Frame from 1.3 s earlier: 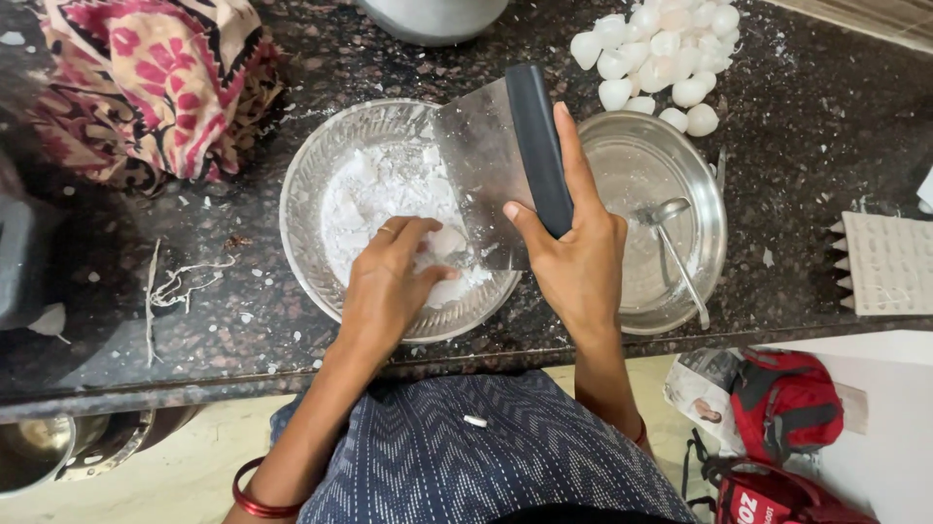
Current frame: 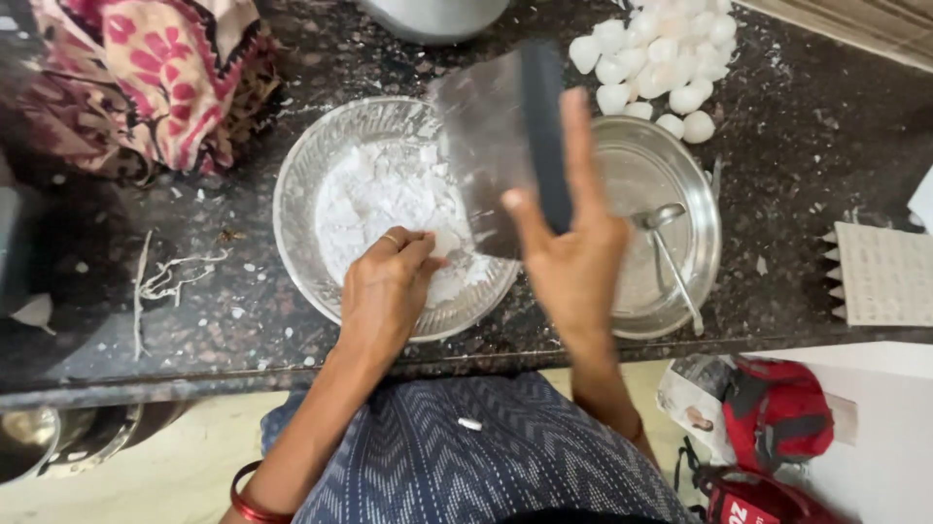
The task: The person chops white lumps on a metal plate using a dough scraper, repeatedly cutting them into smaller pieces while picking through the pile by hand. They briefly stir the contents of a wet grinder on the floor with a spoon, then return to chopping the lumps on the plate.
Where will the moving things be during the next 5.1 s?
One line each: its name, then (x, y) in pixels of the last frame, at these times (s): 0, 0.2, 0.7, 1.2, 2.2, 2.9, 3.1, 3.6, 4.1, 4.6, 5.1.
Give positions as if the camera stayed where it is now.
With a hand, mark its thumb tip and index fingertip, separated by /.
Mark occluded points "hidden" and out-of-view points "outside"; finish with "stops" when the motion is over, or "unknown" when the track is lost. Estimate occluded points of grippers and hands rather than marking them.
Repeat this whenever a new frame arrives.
steel dough scraper with dark handle: (501, 148) (467, 161) (462, 158) (457, 166) (443, 169) (533, 157) (543, 162) (526, 168) (474, 132) (483, 122) (463, 142)
left hand: (437, 256)/(431, 237) (436, 257)/(430, 238) (430, 254)/(430, 236) (424, 255)/(425, 238) (428, 256)/(422, 237) (422, 266)/(435, 228) (430, 258)/(428, 225) (429, 257)/(427, 227) (425, 256)/(395, 219) (422, 254)/(391, 222) (417, 252)/(383, 227)
right hand: (512, 191)/(568, 108) (491, 193)/(539, 126) (488, 189)/(543, 121) (476, 194)/(520, 124) (460, 196)/(496, 124) (538, 190)/(594, 97) (545, 195)/(609, 102) (528, 202)/(597, 114) (471, 189)/(524, 99) (497, 174)/(556, 80) (476, 174)/(523, 88)

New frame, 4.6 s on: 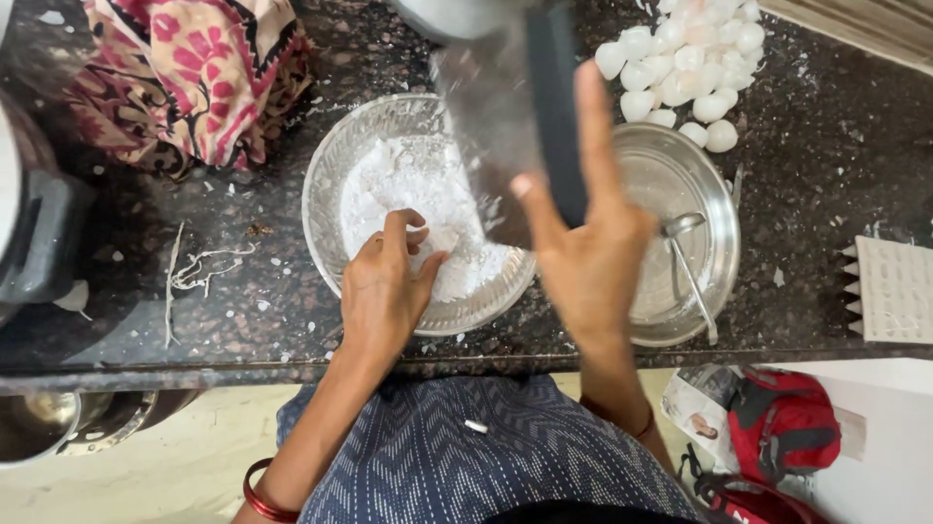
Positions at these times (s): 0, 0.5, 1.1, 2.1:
steel dough scraper with dark handle: (510, 128) (490, 148) (472, 164) (458, 160)
right hand: (521, 179)/(585, 89) (500, 179)/(553, 97) (489, 192)/(529, 111) (478, 199)/(518, 113)

